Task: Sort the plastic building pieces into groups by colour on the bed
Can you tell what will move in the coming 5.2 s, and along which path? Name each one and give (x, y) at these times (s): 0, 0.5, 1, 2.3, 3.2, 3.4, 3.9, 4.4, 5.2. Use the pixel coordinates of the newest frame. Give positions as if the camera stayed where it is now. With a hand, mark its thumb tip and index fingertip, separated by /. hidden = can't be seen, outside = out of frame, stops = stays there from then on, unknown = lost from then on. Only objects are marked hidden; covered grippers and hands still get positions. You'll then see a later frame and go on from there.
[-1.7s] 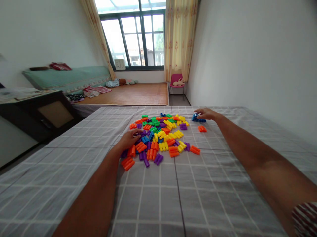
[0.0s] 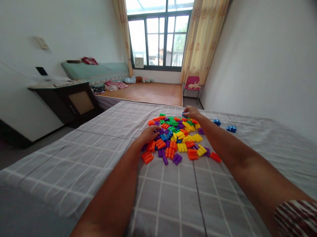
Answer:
blue building piece: (231, 129) (231, 129) (231, 129) (231, 129) (223, 125) (222, 126) stops
blue building piece: (185, 115) (231, 119) (229, 116) (218, 119) stops
left hand: (159, 134)/(162, 131) (161, 133)/(162, 129) (162, 133)/(162, 129) (160, 133)/(162, 129) (161, 133)/(162, 129) (159, 132)/(161, 128) (164, 140)/(167, 138) unknown
right hand: (184, 115)/(184, 113) (233, 118)/(235, 116) (229, 115)/(231, 114) (217, 124)/(213, 116) (221, 130)/(219, 123) (223, 129)/(221, 122) (194, 131)/(189, 128) (183, 137)/(179, 133) (206, 147)/(204, 146)

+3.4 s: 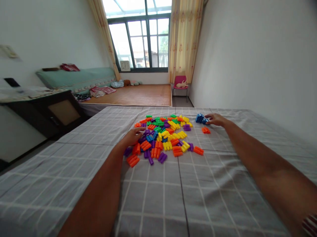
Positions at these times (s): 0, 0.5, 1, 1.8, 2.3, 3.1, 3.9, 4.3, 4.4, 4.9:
left hand: (145, 134)/(147, 130) (149, 142)/(153, 139) unknown
right hand: (206, 124)/(204, 118) (177, 129)/(173, 127) (167, 136)/(163, 133) (190, 143)/(188, 142) (191, 141)/(190, 142) (192, 143)/(190, 143) (191, 142)/(189, 142) (191, 142)/(189, 141) (192, 141)/(189, 141) (199, 135)/(196, 133)

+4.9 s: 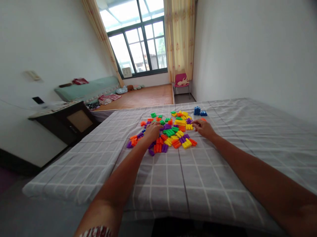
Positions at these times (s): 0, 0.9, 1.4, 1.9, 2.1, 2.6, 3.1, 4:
small orange building piece: hidden hidden hidden hidden hidden (163, 109) (211, 115) (204, 119)
left hand: (162, 130)/(167, 128) (167, 138)/(168, 136) (178, 141)/(179, 137) (173, 142)/(173, 142) stops

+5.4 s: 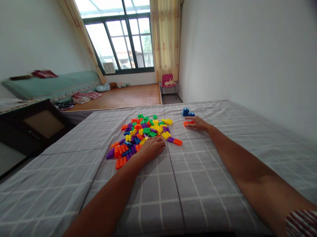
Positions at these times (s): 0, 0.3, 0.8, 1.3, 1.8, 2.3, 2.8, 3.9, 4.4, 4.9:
yellow building piece: (168, 122) (168, 122) (168, 122) (169, 122) (187, 124) (176, 131) (165, 127) (167, 131) (167, 131) (168, 125)
left hand: (165, 147)/(164, 148) (165, 147)/(164, 148) (155, 137)/(156, 136) (122, 128)/(124, 127) (117, 130)/(119, 129) (126, 132)/(125, 136) (122, 135)/(125, 135) (122, 136)/(125, 135) (121, 130)/(124, 129) (151, 139)/(153, 132)
right hand: (187, 126)/(185, 120) (187, 126)/(185, 121) (182, 121)/(180, 119) (171, 124)/(168, 119) (186, 127)/(187, 124) (174, 134)/(174, 130) (168, 128)/(165, 126) (166, 128)/(164, 128) (169, 129)/(168, 129) (171, 129)/(170, 125)

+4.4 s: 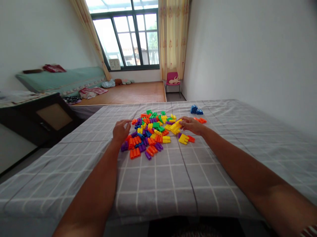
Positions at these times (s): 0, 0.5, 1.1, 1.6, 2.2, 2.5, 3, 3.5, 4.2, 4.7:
yellow building piece: (176, 126) (178, 119) (200, 131) stops
yellow building piece: (154, 137) (155, 135) (157, 132) (157, 131) (157, 132) (157, 132) (149, 127) (147, 130) (146, 130) hidden
left hand: (132, 123)/(134, 122) (162, 132)/(163, 126) (158, 134)/(159, 129) (159, 134)/(159, 128) (158, 135)/(161, 129) (158, 134)/(160, 129) (148, 130)/(150, 125) (147, 130)/(148, 127) (142, 128)/(145, 126) (129, 124)/(133, 121)
right hand: (179, 123)/(177, 123) (181, 123)/(179, 120) (198, 128)/(202, 127) (199, 128)/(195, 122) (202, 123)/(201, 118) (202, 122)/(202, 119) (191, 120)/(190, 119) (165, 134)/(168, 131) (169, 130)/(168, 128) (145, 141)/(140, 139)

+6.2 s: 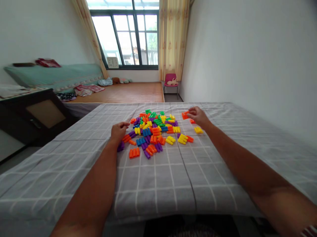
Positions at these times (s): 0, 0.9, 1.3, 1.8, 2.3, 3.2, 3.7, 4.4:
orange building piece: (186, 115) (196, 127) stops
small orange building piece: hidden hidden hidden hidden hidden (146, 121) (203, 107) (205, 120)
right hand: (185, 117)/(187, 114) (198, 122)/(201, 123) (199, 124)/(200, 123) (201, 123)/(202, 123) (177, 123)/(175, 122) (148, 124)/(145, 122) (197, 109)/(199, 107) (205, 124)/(203, 119)

